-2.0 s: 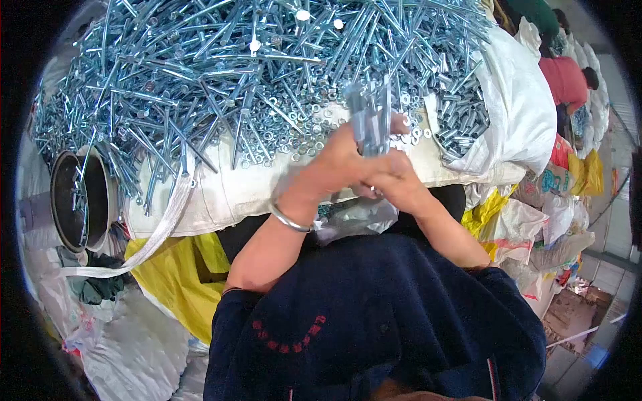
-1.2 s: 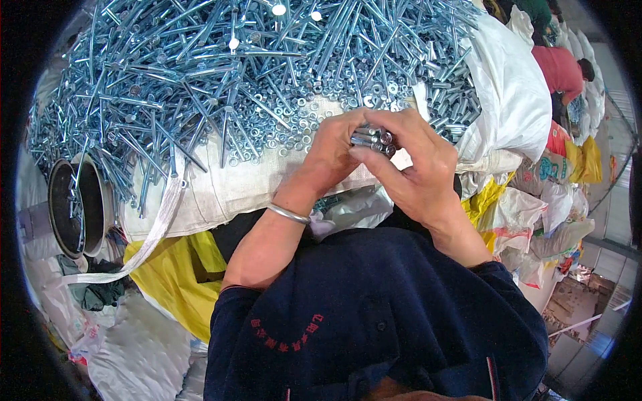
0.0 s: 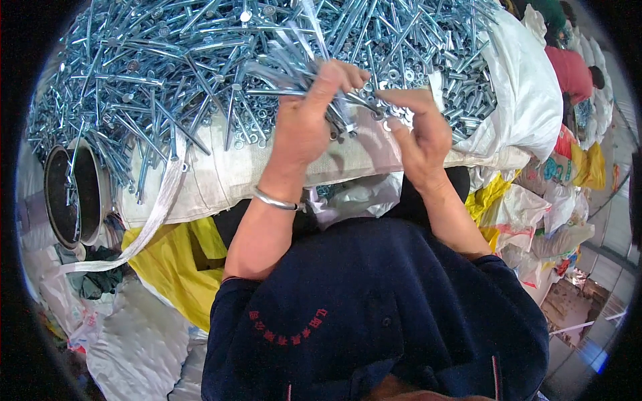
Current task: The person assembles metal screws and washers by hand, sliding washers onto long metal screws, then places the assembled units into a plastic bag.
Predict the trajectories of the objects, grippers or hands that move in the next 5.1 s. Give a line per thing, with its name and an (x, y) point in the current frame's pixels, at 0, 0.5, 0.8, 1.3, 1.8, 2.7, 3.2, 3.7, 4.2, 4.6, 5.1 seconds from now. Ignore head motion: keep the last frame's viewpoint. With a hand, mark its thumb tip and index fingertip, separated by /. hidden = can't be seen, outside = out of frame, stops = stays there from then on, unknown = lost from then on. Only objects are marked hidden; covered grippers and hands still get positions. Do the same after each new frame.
bunch of long metal screws: (296, 77) (282, 77) (298, 94) (375, 113) (348, 140) (372, 198) (352, 202) (337, 204) (358, 204) (348, 199) (290, 191)
long metal screw: hidden hidden hidden hidden hidden (395, 199) (384, 202) (374, 198) (403, 205) (389, 201) (326, 188)
short metal sleeve: hidden hidden hidden hidden hidden hidden hidden (460, 128) (433, 181) (411, 185) (324, 196)
left hand: (330, 66)/(351, 76) (315, 88)/(328, 92) (348, 123)/(351, 126) (371, 153)/(377, 122) (356, 140)/(356, 112) (387, 223)/(378, 225) (371, 223)/(360, 227) (365, 225)/(352, 227) (379, 229)/(365, 230) (371, 224)/(354, 220) (318, 209)/(316, 214)
right hand: (390, 113)/(393, 99) (362, 118)/(343, 113) (368, 103)/(350, 87) (343, 128)/(335, 92) (330, 140)/(336, 122) (399, 192)/(389, 192) (449, 108)/(446, 105) (476, 129)/(459, 107) (447, 183)/(438, 163) (425, 183)/(419, 167) (383, 155)/(378, 142)

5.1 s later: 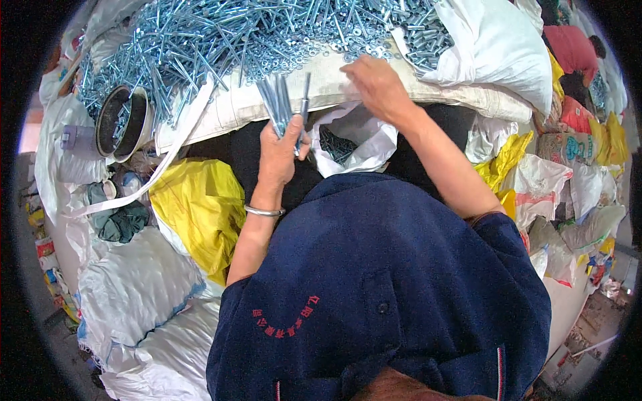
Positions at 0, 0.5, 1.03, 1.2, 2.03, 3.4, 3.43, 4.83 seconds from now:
bunch of long metal screws: (278, 104) (263, 107) (274, 106) (273, 106) (281, 105) (287, 105) stops
long metal screw: (305, 103) (284, 106) (298, 107) (297, 107) (306, 105) (312, 103) stops
short metal sleeve: (304, 110) (285, 113) (296, 113) (296, 113) (304, 112) (312, 111) stops
small metal washer: hidden hidden hidden hidden (327, 54) (318, 82) stops
left hand: (298, 116)/(301, 130) (276, 118)/(285, 126) (289, 119)/(294, 126) (288, 119)/(293, 128) (297, 119)/(300, 129) (309, 121)/(305, 128) stops
right hand: (351, 80)/(346, 73) (350, 59)/(351, 57) (352, 56)/(350, 54) (354, 57)/(352, 55) (328, 58)/(324, 54) (327, 86)/(323, 74) (327, 86)/(323, 75) (324, 84)/(318, 79)

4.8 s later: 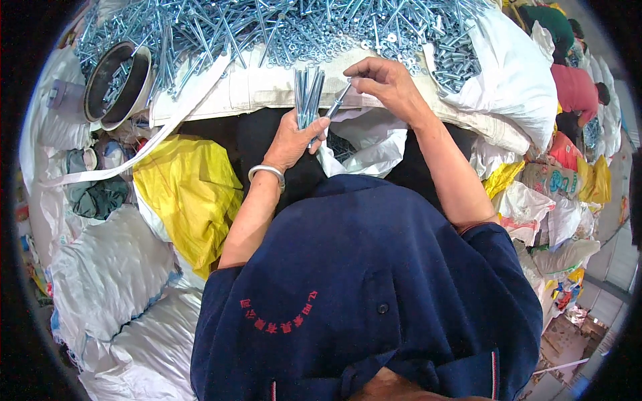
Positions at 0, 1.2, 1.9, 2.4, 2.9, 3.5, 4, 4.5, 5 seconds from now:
bunch of long metal screws: (308, 96) (308, 29) (323, 23) (334, 24) (334, 26) (335, 25) (338, 34) (326, 33) (337, 64)
long metal screw: (337, 102) (343, 62) (340, 64) (346, 68) (346, 68) (342, 70) (347, 74) (358, 90) hidden
left hand: (328, 119)/(321, 126) (337, 50)/(332, 48) (349, 46)/(337, 46) (359, 46)/(343, 45) (357, 47)/(342, 48) (359, 48)/(343, 48) (360, 54)/(345, 50) (351, 53)/(336, 63) (345, 83)/(336, 93)
right hand: (354, 84)/(347, 77) (339, 70)/(342, 65) (340, 72)/(338, 46) (372, 49)/(361, 34) (368, 52)/(362, 34) (344, 70)/(340, 67) (337, 76)/(347, 74) (357, 103)/(369, 96) (449, 75)/(451, 74)

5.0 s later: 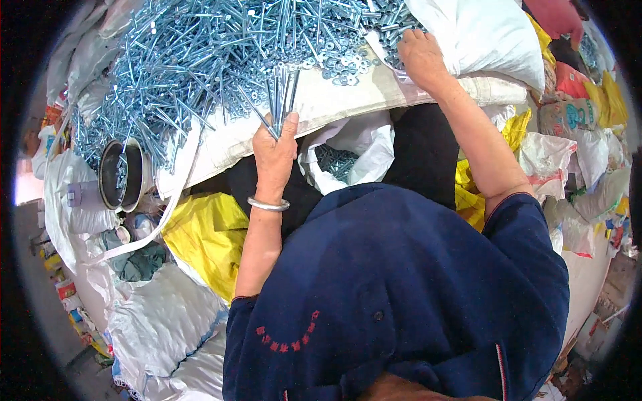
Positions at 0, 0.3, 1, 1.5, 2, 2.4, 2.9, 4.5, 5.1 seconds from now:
bunch of long metal screws: (280, 100) (283, 107) (299, 119) (252, 134) (254, 132) (255, 131) stops
long metal screw: hidden (312, 102) (327, 120) (278, 141) (278, 138) (280, 135) (284, 133) (283, 122) (287, 118)
short metal sleeve: hidden (359, 57) (333, 113) (277, 146) (279, 146) (280, 142) (283, 140) (288, 128) (286, 127)
left hand: (292, 115)/(292, 125) (303, 121)/(297, 132) (313, 134)/(301, 146) (267, 142)/(271, 148) (267, 144)/(274, 143) (269, 143)/(273, 142) (274, 144)/(278, 143) (283, 136)/(282, 141) (280, 135)/(282, 141)
right hand: (405, 54)/(406, 51) (366, 59)/(360, 59) (335, 103)/(334, 107) (341, 82)/(329, 72) (315, 91)/(316, 89) (289, 79)/(289, 74) (294, 79)/(292, 71) (288, 103)/(277, 96) (283, 97)/(283, 83)

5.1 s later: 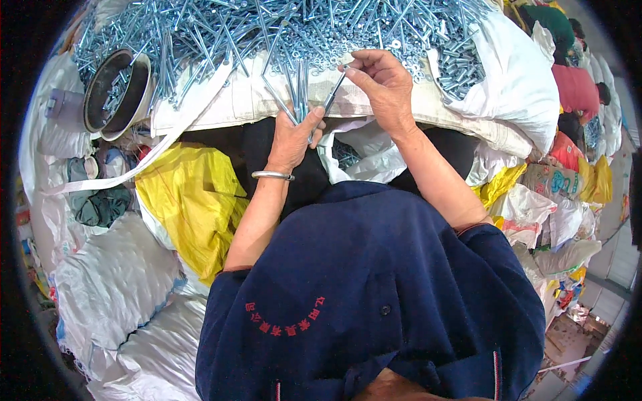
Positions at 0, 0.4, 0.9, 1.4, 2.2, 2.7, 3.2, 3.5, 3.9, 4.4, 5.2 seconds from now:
bunch of long metal screws: (299, 93) (298, 94) (300, 91) (300, 91) (305, 93) (305, 94) (306, 94) (305, 95) (298, 91) (296, 82) (310, 83)
small metal washer: (343, 68) (338, 80) (333, 91) (334, 93) (339, 96) (338, 96) (335, 94) (333, 93) (330, 92) hidden hidden
small metal nut: hidden hidden hidden (348, 64) (353, 77) (352, 78) (347, 89) (341, 95) (331, 89) hidden hidden
left hand: (320, 108)/(316, 114) (320, 108)/(317, 112) (321, 106)/(319, 113) (321, 106)/(319, 113) (329, 111)/(323, 118) (327, 111)/(321, 117) (327, 112)/(321, 117) (326, 111)/(320, 115) (318, 106)/(314, 112) (326, 99)/(324, 101) (338, 104)/(338, 107)
right hand: (348, 72)/(352, 58) (349, 84)/(346, 72) (337, 36)/(334, 30) (351, 68)/(349, 53) (354, 77)/(352, 75) (356, 84)/(350, 75) (348, 91)/(347, 91) (345, 98)/(342, 88) (362, 91)/(349, 82) (352, 103)/(342, 87) (349, 115)/(340, 93)

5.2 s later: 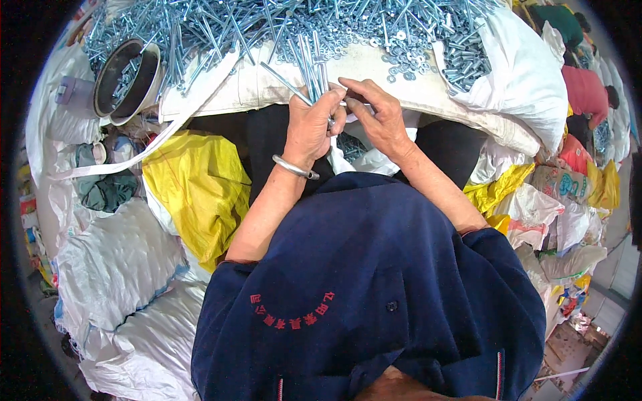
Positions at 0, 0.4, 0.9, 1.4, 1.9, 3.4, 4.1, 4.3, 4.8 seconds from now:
bunch of long metal screws: (313, 70) (321, 89) (342, 102) (322, 89) (296, 30) (343, 19) stops
long metal screw: hidden hidden (354, 102) (354, 100) (352, 53) (355, 57) (353, 57) (349, 57) (355, 65)
short metal sleeve: hidden hidden (351, 110) (348, 113) (350, 64) hidden hidden hidden hidden
left hand: (340, 91)/(340, 94) (346, 112)/(339, 115) (361, 122)/(355, 128) (340, 99)/(345, 108) (331, 43)/(322, 47) (364, 38)/(351, 33) (364, 39)/(351, 37) (362, 38)/(349, 35) (366, 42)/(348, 40)
right hand: (352, 103)/(343, 81) (371, 88)/(358, 72) (367, 105)/(358, 97) (357, 100)/(349, 103) (351, 53)/(351, 54) (384, 39)/(371, 26) (366, 50)/(360, 42) (345, 66)/(351, 66) (345, 76)/(359, 75)

